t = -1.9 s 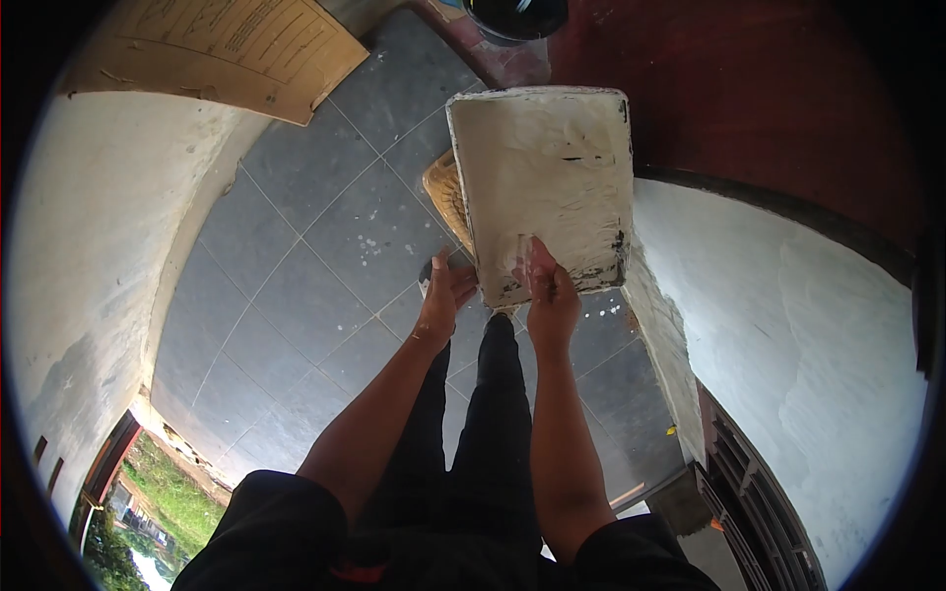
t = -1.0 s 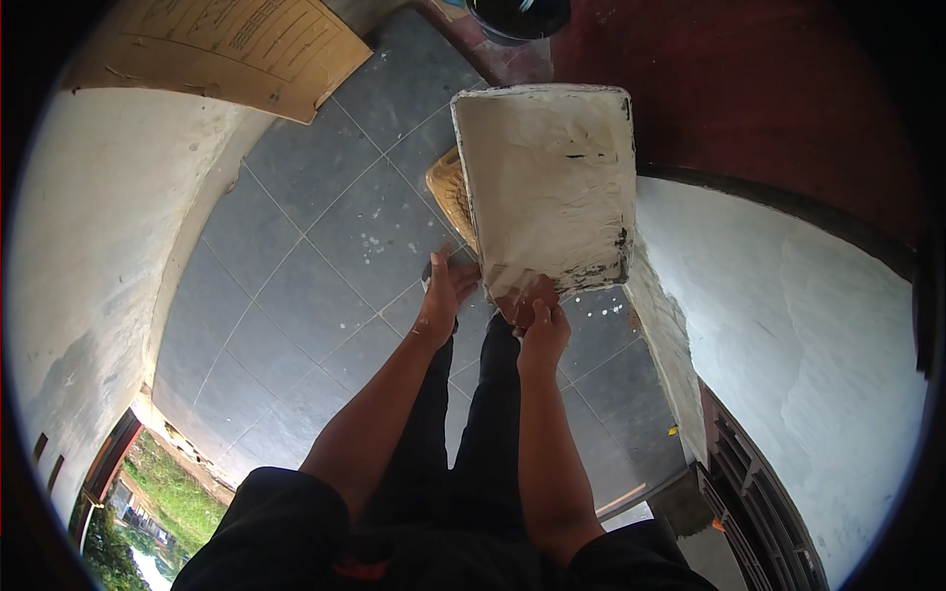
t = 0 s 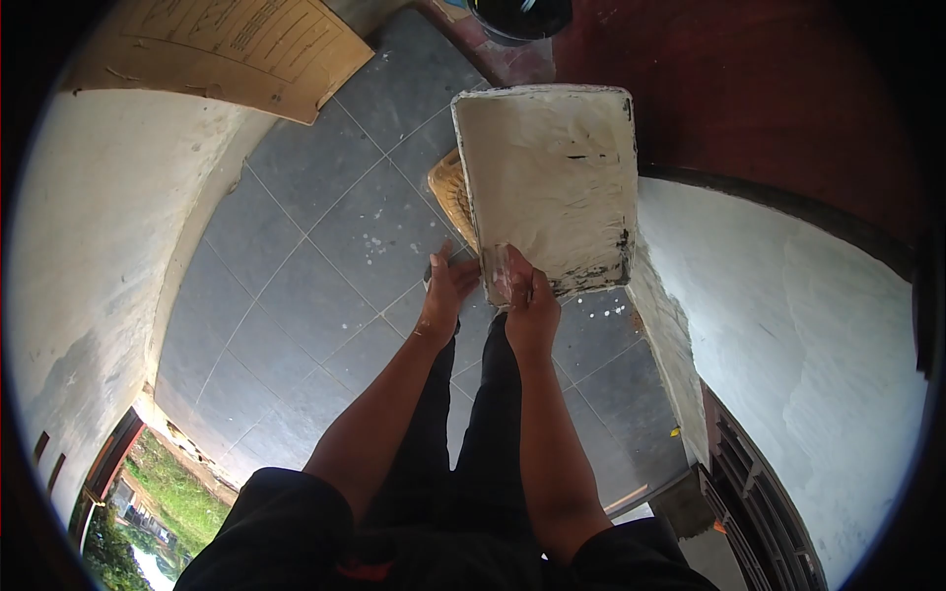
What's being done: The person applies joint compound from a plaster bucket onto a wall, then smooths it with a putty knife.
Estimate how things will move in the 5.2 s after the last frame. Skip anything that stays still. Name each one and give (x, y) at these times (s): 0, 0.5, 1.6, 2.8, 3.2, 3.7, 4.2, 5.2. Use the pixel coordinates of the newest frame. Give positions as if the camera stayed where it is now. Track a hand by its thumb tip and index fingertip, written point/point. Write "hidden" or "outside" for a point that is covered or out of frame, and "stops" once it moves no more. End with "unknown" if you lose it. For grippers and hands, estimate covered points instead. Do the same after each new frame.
red plastic putty scraper: (508, 273) (531, 267) (538, 277) hidden hidden hidden hidden hidden
left hand: (429, 250)/(448, 243) (428, 254)/(445, 244) (391, 293)/(412, 277) unknown
right hand: (519, 276)/(526, 271) (549, 264)/(542, 260) (574, 281)/(550, 264) unknown

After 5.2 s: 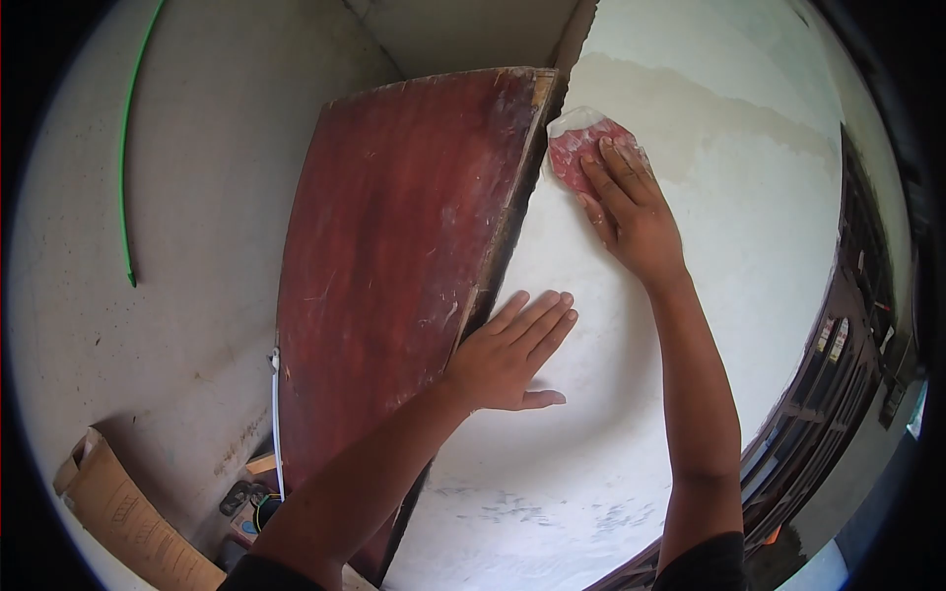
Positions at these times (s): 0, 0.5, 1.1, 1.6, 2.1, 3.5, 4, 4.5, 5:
red plastic putty scraper: (590, 152) (582, 138) (580, 143) (569, 163) (577, 184) (611, 209) (611, 220) (625, 210) (626, 194)
right hand: (589, 200)/(591, 161) (584, 187)/(583, 145) (582, 190)/(580, 147) (581, 218)/(576, 170) (583, 242)/(582, 198) (634, 202)/(631, 217) (635, 209)/(631, 220) (643, 201)/(636, 215) (649, 188)/(640, 204)

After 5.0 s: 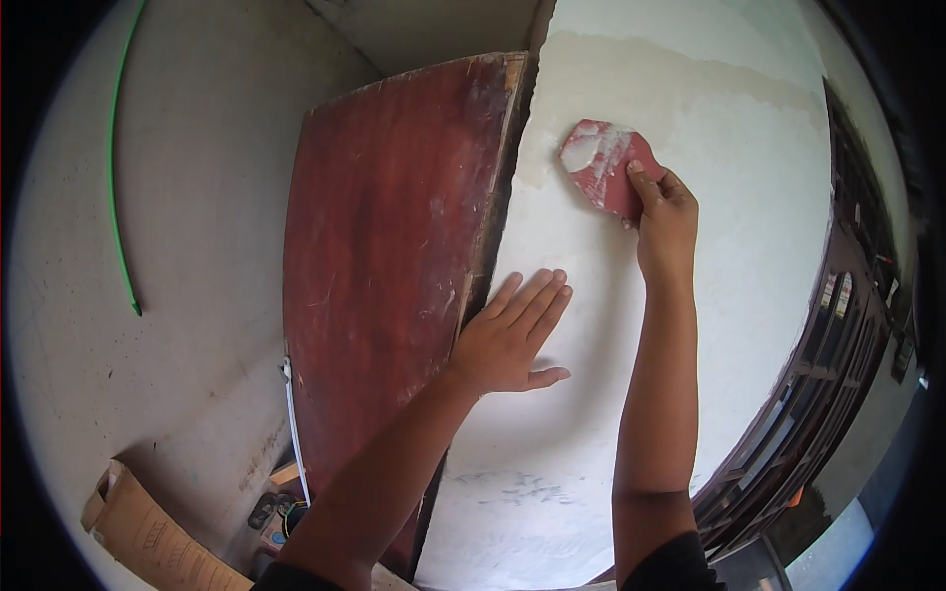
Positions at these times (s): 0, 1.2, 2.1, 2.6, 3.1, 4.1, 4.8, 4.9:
red plastic putty scraper: (608, 165) (621, 188) (631, 197) (596, 174) (564, 167) (633, 161) (647, 140) (605, 113)
right hand: (630, 157)/(622, 174) (637, 174)/(633, 185) (646, 186)/(641, 199) (621, 168)/(617, 182) (595, 162)/(597, 177) (656, 157)/(654, 168) (665, 132)/(658, 150) (639, 108)/(635, 127)

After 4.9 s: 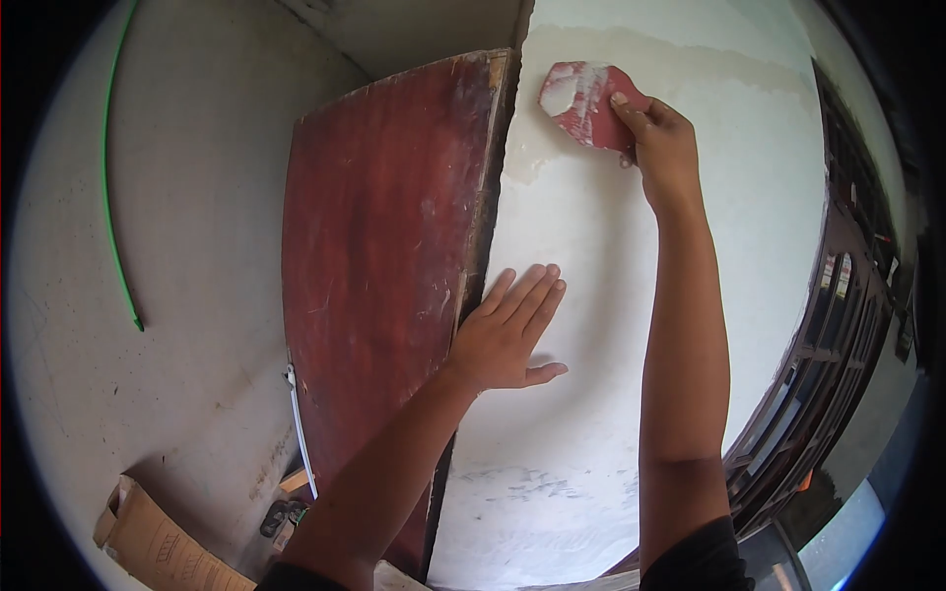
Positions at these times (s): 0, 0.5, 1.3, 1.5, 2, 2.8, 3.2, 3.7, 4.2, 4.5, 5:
red plastic putty scraper: (590, 105) (563, 133) (617, 203) (627, 353) (505, 556) outside outside outside outside outside outside
left hand: (564, 363)/(557, 283) (563, 361)/(559, 283) (563, 362)/(559, 281) (561, 387)/(550, 300) outside outside outside outside outside outside outside
right hand: (623, 98)/(621, 117) (595, 124)/(600, 144) (639, 200)/(638, 217) (654, 350)/(646, 340) outside outside outside outside outside outside outside

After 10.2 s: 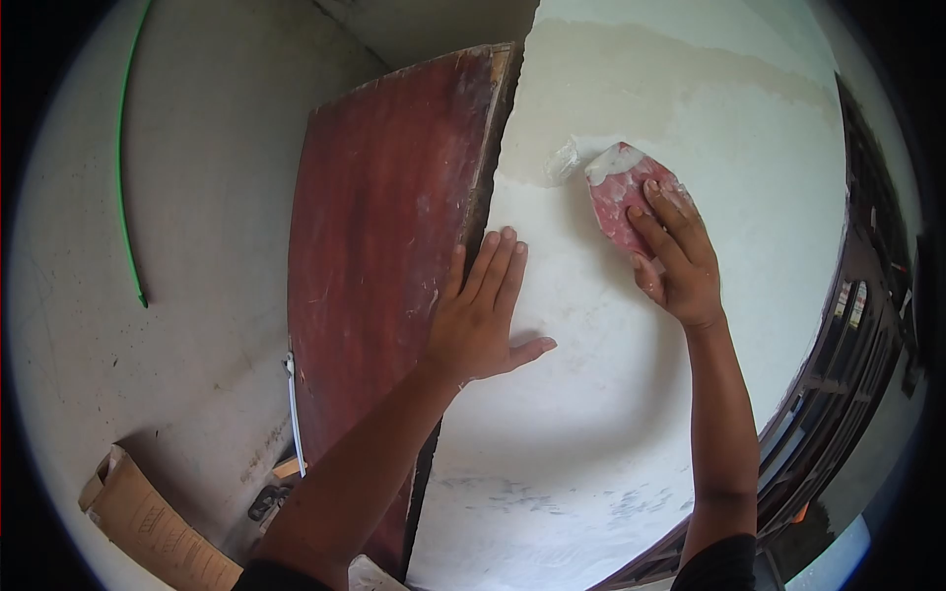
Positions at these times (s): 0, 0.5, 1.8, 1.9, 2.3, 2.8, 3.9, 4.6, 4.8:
red plastic putty scraper: (630, 195) (616, 171) (576, 155) (559, 154) (595, 171) (611, 183) (610, 164) (635, 187) (610, 180)
right hand: (634, 243)/(633, 206) (637, 165)/(637, 179) (610, 137)/(603, 158) (583, 143)/(589, 165) (622, 160)/(619, 175) (634, 176)/(635, 191) (636, 153)/(633, 172) (658, 181)/(651, 195) (633, 170)/(630, 187)

